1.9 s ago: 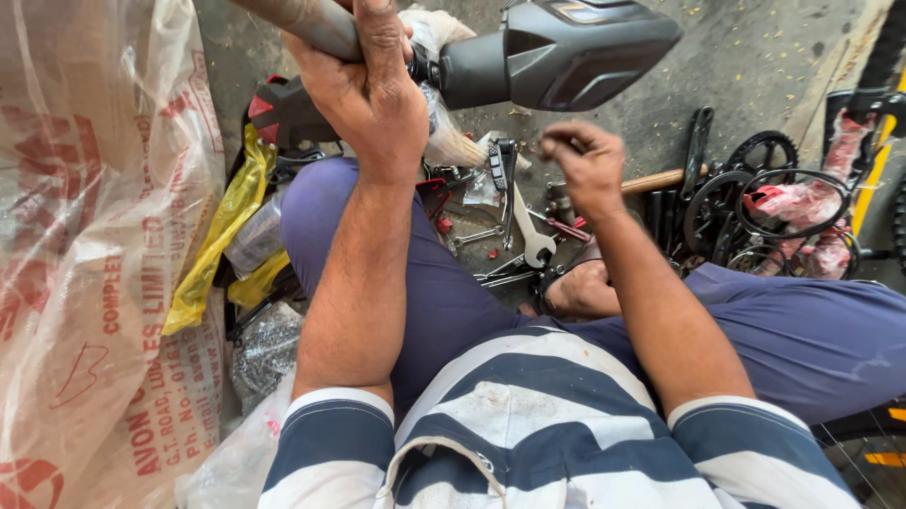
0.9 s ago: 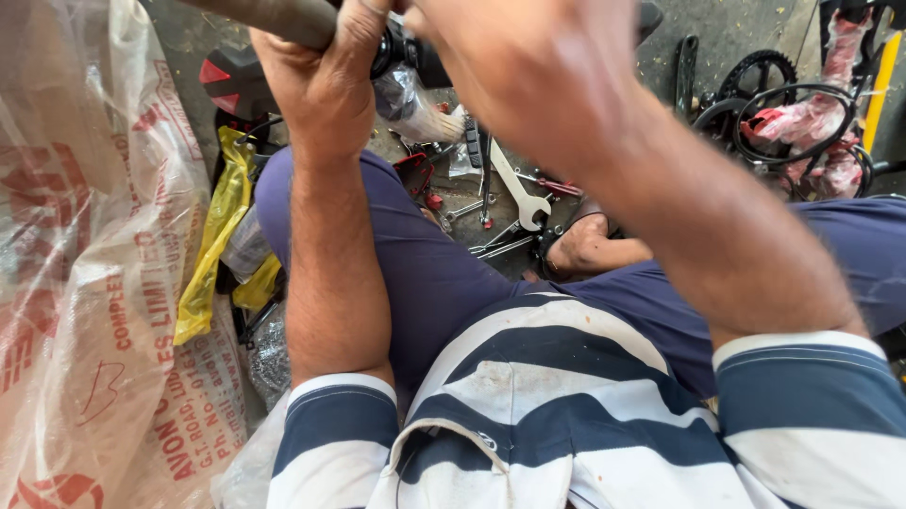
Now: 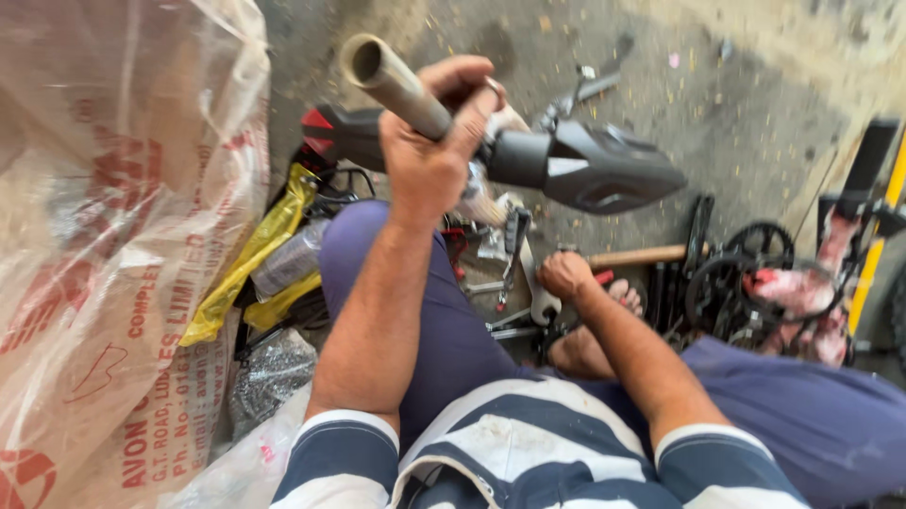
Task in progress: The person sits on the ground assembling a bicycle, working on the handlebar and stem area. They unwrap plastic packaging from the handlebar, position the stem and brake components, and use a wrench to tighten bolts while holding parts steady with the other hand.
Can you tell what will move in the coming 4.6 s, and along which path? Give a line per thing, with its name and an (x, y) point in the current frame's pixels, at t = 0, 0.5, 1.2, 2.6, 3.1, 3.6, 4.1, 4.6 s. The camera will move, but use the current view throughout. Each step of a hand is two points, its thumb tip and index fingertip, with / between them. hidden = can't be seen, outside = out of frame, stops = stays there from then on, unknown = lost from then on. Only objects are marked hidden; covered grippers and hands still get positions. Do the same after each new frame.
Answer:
bicycle fork with black and red mudguard: (478, 148) (479, 159) (480, 175) (476, 176) (477, 175) (473, 171) stops
small silver bolt: (493, 86) (507, 88) (519, 109) hidden hidden hidden hidden hidden
left hand: (489, 98)/(481, 69) (498, 99)/(498, 75) (503, 118)/(508, 100) (485, 116)/(485, 138) (481, 113)/(479, 135) (475, 111)/(473, 130) stops
right hand: (541, 274)/(550, 278) (542, 280)/(526, 266) (521, 126)/(533, 105) (543, 225)/(542, 219) (547, 211)/(547, 234) (546, 230)/(546, 212) (550, 223)/(549, 217) (549, 224)/(549, 216)

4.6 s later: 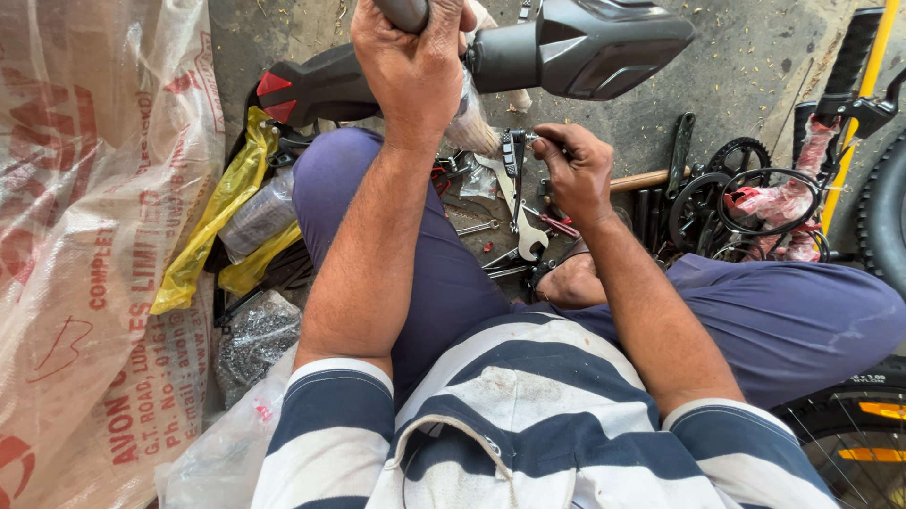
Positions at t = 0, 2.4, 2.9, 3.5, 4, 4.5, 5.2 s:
bicycle fork with black and red mudguard: (460, 59) hidden hidden (468, 59) (465, 36) (492, 68) (480, 74)
right hand: (538, 139)/(537, 130) (552, 145)/(549, 167) (536, 216)/(540, 217) (526, 206)/(524, 200) (601, 120)/(606, 122) (540, 3)/outside (529, 25)/outside

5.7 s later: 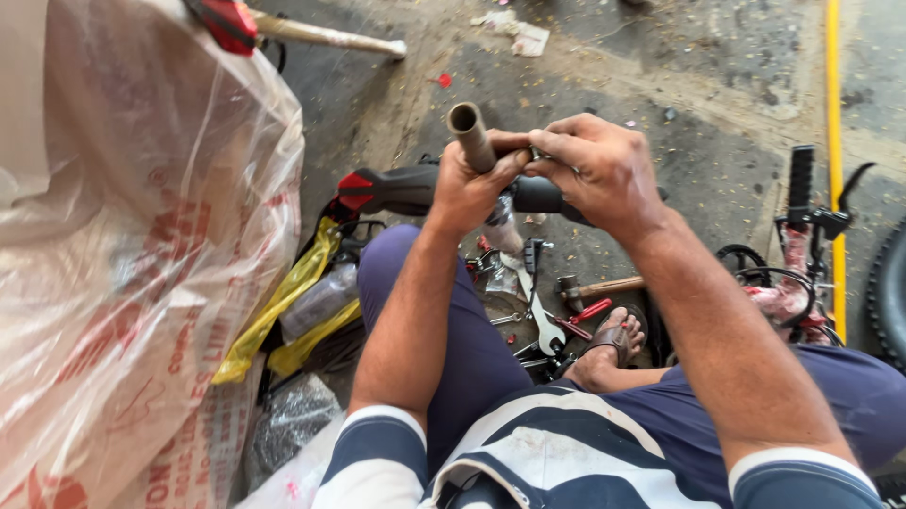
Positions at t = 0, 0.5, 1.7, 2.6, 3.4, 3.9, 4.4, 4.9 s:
bicycle fork with black and red mudguard: (498, 191) (499, 193) (487, 181) (491, 185) (500, 184) (492, 169) (493, 175) (482, 173)
left hand: (522, 157)/(529, 142) (532, 157)/(540, 140) (482, 123)/(472, 148) (487, 127)/(482, 148) (500, 120)/(492, 143) (476, 114)/(478, 136) (478, 120)/(476, 146) (466, 120)/(464, 138)
right hand: (533, 164)/(535, 132) (545, 158)/(540, 150) (561, 205)/(562, 192) (556, 195)/(559, 181) (564, 189)/(566, 180) (610, 198)/(597, 215) (560, 313)/(553, 298) (568, 232)/(565, 227)

